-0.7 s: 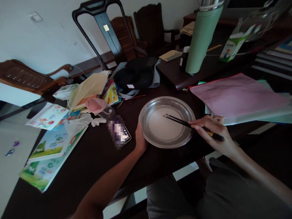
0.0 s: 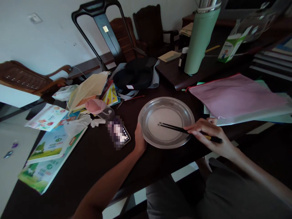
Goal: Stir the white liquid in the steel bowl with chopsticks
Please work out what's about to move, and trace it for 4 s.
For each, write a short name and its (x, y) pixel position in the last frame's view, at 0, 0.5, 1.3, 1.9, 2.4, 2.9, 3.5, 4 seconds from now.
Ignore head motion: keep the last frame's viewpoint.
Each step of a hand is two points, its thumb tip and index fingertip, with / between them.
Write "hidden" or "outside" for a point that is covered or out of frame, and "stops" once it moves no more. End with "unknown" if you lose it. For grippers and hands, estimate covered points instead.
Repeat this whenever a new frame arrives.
pair of black chopsticks: (192, 132) (211, 138) (203, 136) (211, 132) (189, 134) (215, 137) (197, 129) (203, 139)
right hand: (193, 132)/(190, 135) (213, 131)/(206, 140) (206, 132)/(200, 138) (214, 127)/(206, 135) (190, 136)/(188, 136) (218, 128)/(210, 138) (197, 127)/(194, 132) (205, 133)/(200, 141)

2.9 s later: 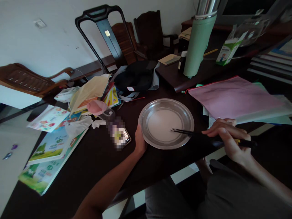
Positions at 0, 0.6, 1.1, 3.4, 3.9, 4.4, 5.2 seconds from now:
pair of black chopsticks: (214, 137) (196, 130) (201, 139) (201, 129) (191, 137) (205, 131) (199, 129)
right hand: (216, 129)/(209, 139) (196, 128)/(193, 132) (204, 133)/(199, 141) (201, 126)/(198, 131) (193, 135)/(190, 139) (206, 126)/(200, 132) (199, 126)/(195, 131)

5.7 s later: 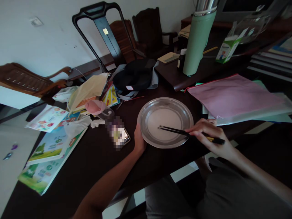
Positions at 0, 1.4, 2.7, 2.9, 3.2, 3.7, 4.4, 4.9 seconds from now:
pair of black chopsticks: (193, 134) (213, 136) (188, 128) (202, 129) (209, 139) (197, 127) (188, 132) (207, 138)
right hand: (194, 132)/(191, 137) (212, 128)/(206, 137) (188, 129)/(187, 131) (202, 125)/(198, 131) (210, 131)/(204, 142) (196, 126)/(194, 130) (188, 132)/(185, 134) (208, 130)/(202, 139)

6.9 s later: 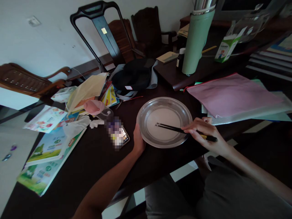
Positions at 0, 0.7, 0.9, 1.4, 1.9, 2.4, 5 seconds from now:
pair of black chopsticks: (188, 132) (191, 134) (185, 126) (204, 136) (195, 126) (189, 134) (186, 131)
right hand: (188, 131)/(185, 134) (193, 131)/(188, 135) (186, 128)/(183, 130) (206, 129)/(200, 138) (195, 124)/(191, 128) (190, 133)/(186, 136) (188, 131)/(185, 135)

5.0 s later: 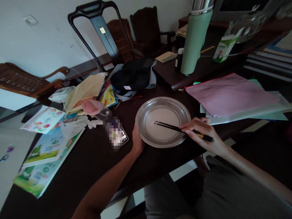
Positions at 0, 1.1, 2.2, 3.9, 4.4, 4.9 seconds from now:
pair of black chopsticks: (185, 131) (186, 127) (205, 130) (206, 129) (184, 130) (213, 135)
right hand: (186, 131)/(183, 134) (186, 128)/(184, 130) (207, 123)/(200, 131) (207, 124)/(201, 131) (186, 131)/(184, 134) (214, 125)/(206, 135)

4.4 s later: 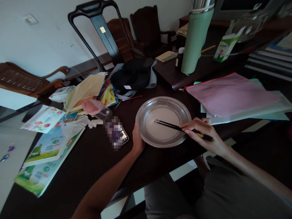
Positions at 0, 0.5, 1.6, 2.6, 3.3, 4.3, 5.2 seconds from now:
pair of black chopsticks: (185, 130) (214, 135) (186, 133) (186, 128) (187, 134) (187, 127) (187, 127)
right hand: (186, 131)/(185, 134) (215, 125)/(207, 135) (187, 133)/(184, 136) (187, 130)/(184, 132) (188, 133)/(185, 136) (187, 129)/(185, 131) (187, 130)/(184, 131)

